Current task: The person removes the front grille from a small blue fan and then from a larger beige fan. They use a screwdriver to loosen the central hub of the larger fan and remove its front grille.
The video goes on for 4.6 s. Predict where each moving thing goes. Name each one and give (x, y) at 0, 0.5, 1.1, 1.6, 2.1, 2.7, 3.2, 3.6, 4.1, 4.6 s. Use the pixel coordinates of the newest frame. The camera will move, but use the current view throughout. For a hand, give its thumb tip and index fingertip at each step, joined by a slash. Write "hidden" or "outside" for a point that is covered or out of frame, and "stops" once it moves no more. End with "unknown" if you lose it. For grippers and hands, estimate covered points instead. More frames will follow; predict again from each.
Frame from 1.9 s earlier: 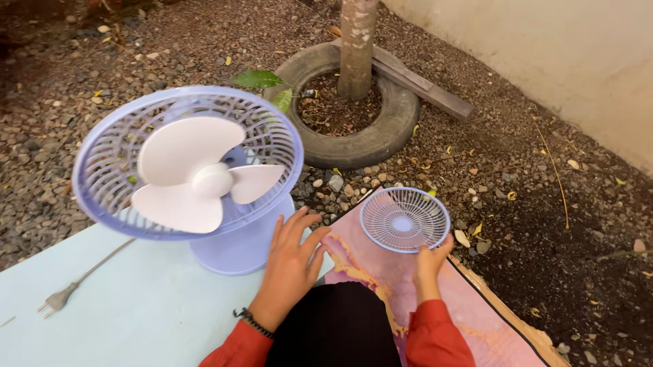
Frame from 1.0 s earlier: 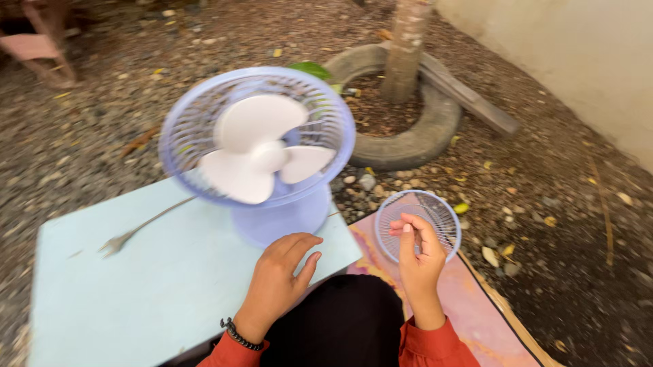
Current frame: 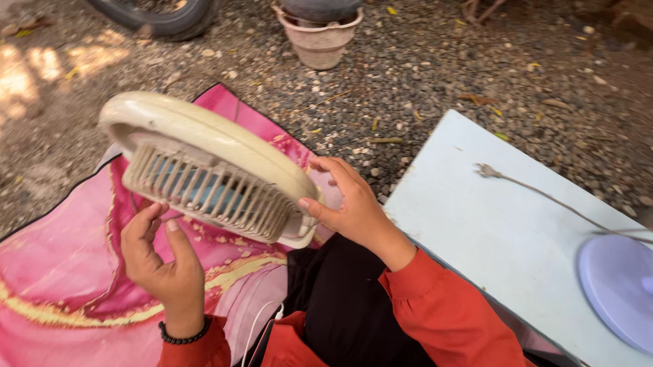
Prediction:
large beige fan with teal grille: (212, 173) (233, 156) (254, 145) (246, 158) (319, 97) (468, 68) (527, 88) (608, 161) (626, 146) (599, 154)
left hand: (170, 222)/(159, 207) (186, 206)/(161, 195) (214, 177)/(232, 183) (208, 190)/(238, 197) (191, 168)/(230, 161) (328, 100)/(340, 103) (366, 138)/(374, 141) (449, 184)/(448, 192) (490, 156)/(474, 166) (517, 170)/(498, 138)
right hand: (301, 204)/(311, 160) (278, 142)/(290, 127) (297, 108)/(308, 100) (293, 148)/(304, 129) (489, 109)/(485, 117) outside outside outside outside outside

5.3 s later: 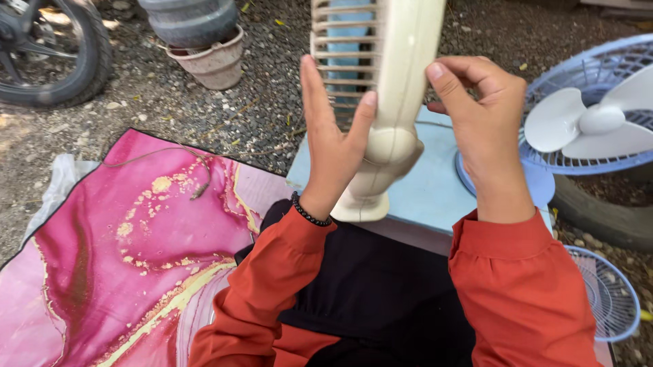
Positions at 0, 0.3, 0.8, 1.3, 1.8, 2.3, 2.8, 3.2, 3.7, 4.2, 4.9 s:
large beige fan with teal grille: (377, 92) (376, 104) (359, 88) (310, 54) (287, 39) (337, 43) (309, 50) (313, 67) (341, 59) (375, 49) (376, 64)
left hand: (375, 97)/(312, 56) (438, 133)/(391, 86) (401, 113)/(358, 68) (295, 96)/(241, 36) (278, 89)/(226, 42) (282, 112)/(227, 80) (227, 147)/(181, 112) (202, 124)/(182, 82) (225, 88)/(219, 49) (263, 60)/(266, 27) (313, 75)/(290, 50)
right hand: (436, 70)/(432, 62) (438, 100)/(424, 97) (454, 127)/(438, 125) (413, 115)/(405, 111) (425, 89)/(432, 76) (409, 29)/(417, 4) (410, 25)/outside (421, 86)/(451, 37) (440, 116)/(468, 77) (450, 134)/(484, 100) (450, 160)/(474, 134)

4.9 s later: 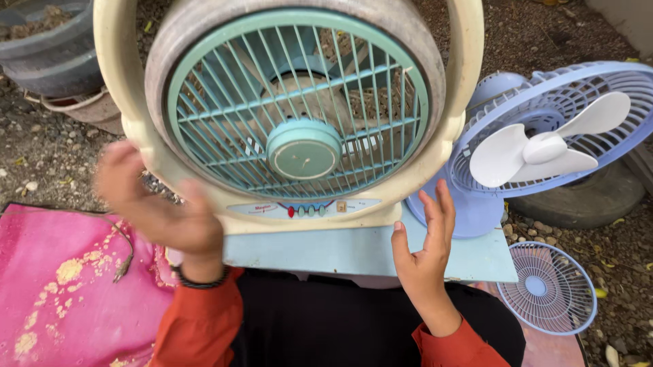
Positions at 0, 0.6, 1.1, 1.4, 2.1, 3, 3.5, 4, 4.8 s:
large beige fan with teal grille: (296, 107) (296, 107) (296, 107) (296, 107) (296, 107) (299, 109) (295, 124) (299, 114) (298, 111)
left hand: (194, 175)/(144, 155) (317, 191)/(292, 151) (326, 180)/(279, 156) (332, 183)/(278, 163) (279, 188)/(240, 156) (289, 189)/(263, 166) (298, 196)/(272, 166) (314, 176)/(331, 143) (335, 170)/(322, 137)
right hand: (401, 223)/(421, 192) (395, 270)/(410, 248) (379, 287)/(394, 265) (387, 293)/(400, 270) (346, 207)/(362, 173) (292, 170)/(277, 142) (400, 157)/(446, 127) (406, 112)/(473, 66) (415, 103)/(476, 65)

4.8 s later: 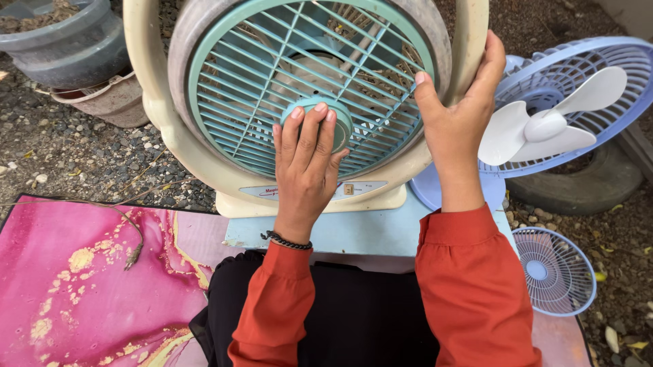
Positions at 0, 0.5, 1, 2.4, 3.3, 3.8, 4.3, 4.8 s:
large beige fan with teal grille: (309, 90) (314, 90) (317, 84) (323, 89) (318, 87) (322, 95) (323, 111) (312, 80)
left hand: (345, 148)/(333, 114) (356, 140)/(327, 113) (329, 150)/(328, 118) (322, 147)/(328, 123) (350, 144)/(296, 135) (329, 154)/(337, 128) (327, 166)/(361, 134) (331, 151)/(352, 133)
right hand: (423, 79)/(484, 39) (425, 87)/(490, 40) (426, 104)/(489, 58) (428, 113)/(463, 64) (424, 116)/(461, 65) (423, 116)/(462, 66) (424, 127)/(467, 79) (417, 123)/(459, 70)

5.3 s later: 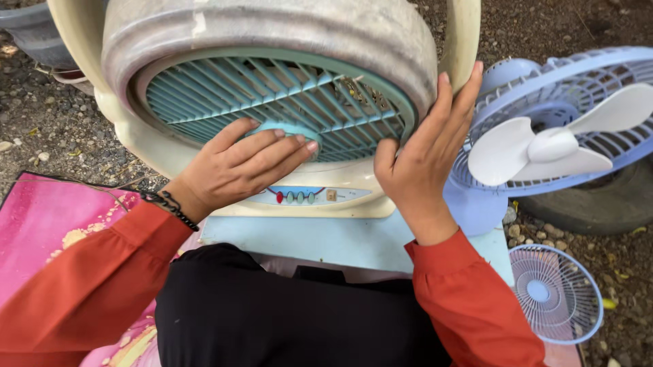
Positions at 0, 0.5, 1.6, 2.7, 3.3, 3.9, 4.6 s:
large beige fan with teal grille: (276, 92) (284, 96) (299, 89) (307, 89) (303, 91) (294, 88) (297, 87)
left hand: (278, 155)/(313, 144) (283, 149)/(308, 145) (316, 151)/(293, 136) (293, 150)/(309, 136) (320, 152)/(286, 137) (305, 161)/(287, 138) (323, 153)/(255, 139)
right hand: (401, 134)/(447, 83) (404, 133)/(447, 80) (416, 131)/(452, 76) (418, 131)/(456, 80) (415, 130)/(451, 81) stops

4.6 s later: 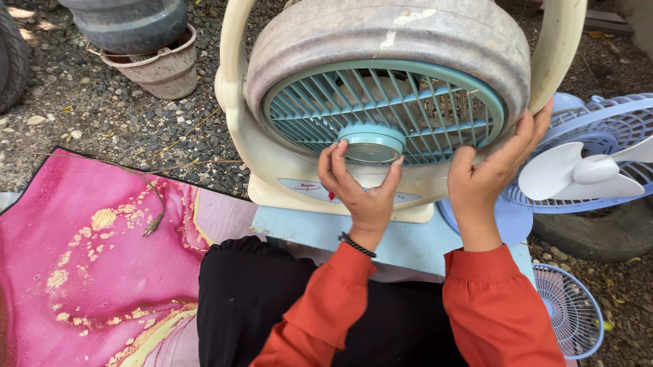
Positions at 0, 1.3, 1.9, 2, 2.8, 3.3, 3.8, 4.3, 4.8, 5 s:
large beige fan with teal grille: (385, 100) (383, 103) (377, 107) (378, 106) (376, 106) (377, 87) (367, 100) (379, 133) (382, 141) (380, 124)
left hand: (399, 160)/(347, 141) (380, 167)/(378, 143) (375, 164)/(372, 142) (379, 165)/(366, 140) (372, 162)/(364, 139) (348, 137)/(356, 132) (334, 144)/(349, 133) (337, 170)/(345, 146) (330, 171)/(342, 143) (331, 164)/(341, 139)
right hand: (477, 148)/(524, 111) (468, 151)/(522, 112) (471, 151)/(522, 115) (469, 152)/(523, 113) (463, 150)/(533, 114) (361, 163)/(367, 140) (363, 155)/(355, 140) (352, 163)/(364, 144) (365, 157)/(359, 141) (361, 156)/(358, 141)

